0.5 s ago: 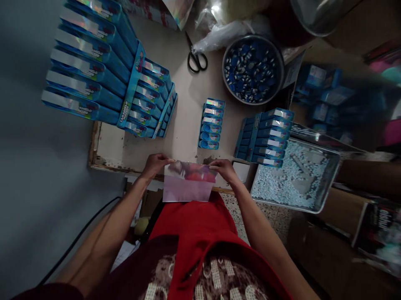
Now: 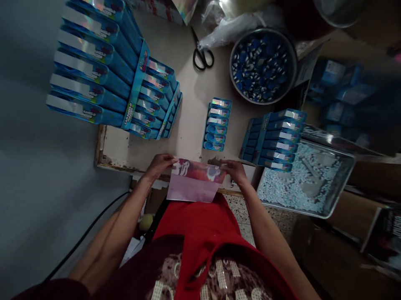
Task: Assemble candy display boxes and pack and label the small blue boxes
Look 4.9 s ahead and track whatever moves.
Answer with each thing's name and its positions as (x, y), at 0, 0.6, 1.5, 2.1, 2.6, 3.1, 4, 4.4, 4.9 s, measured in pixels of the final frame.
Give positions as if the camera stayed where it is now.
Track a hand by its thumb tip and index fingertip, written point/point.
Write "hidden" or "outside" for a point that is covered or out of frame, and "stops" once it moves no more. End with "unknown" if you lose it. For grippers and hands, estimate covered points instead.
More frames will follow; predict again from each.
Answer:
pink backing sheet with holographic stickers: (195, 181) (194, 179) (193, 179) (193, 178) (193, 175) (196, 171) stops
small holographic sticker strip: hidden hidden hidden (181, 162) (191, 153) (194, 151) (211, 129) stops
left hand: (179, 160)/(178, 160) (183, 157)/(181, 152) (179, 158)/(179, 158) (176, 171)/(177, 156) (186, 153)/(182, 148) (189, 151)/(187, 153) (204, 126)/(202, 128) (203, 126)/(202, 127) (207, 127)/(204, 130)
right hand: (220, 168)/(219, 163) (217, 163)/(215, 162) (177, 161)/(178, 161) (183, 161)/(184, 163) (198, 155)/(200, 159) (204, 152)/(202, 155) (220, 128)/(218, 135) (220, 129)/(219, 135) (217, 128)/(222, 135)

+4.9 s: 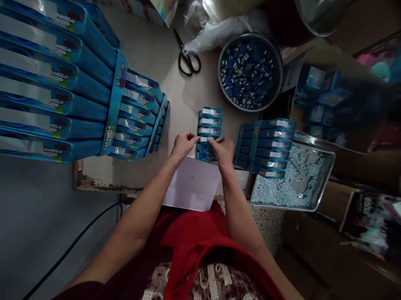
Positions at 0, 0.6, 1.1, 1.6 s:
left hand: (199, 138)/(196, 140) (186, 158)/(182, 151) (182, 170)/(179, 167) (173, 165)/(175, 166)
right hand: (210, 139)/(215, 145) (211, 136)/(221, 141) (195, 178)/(191, 174) (179, 177)/(174, 165)

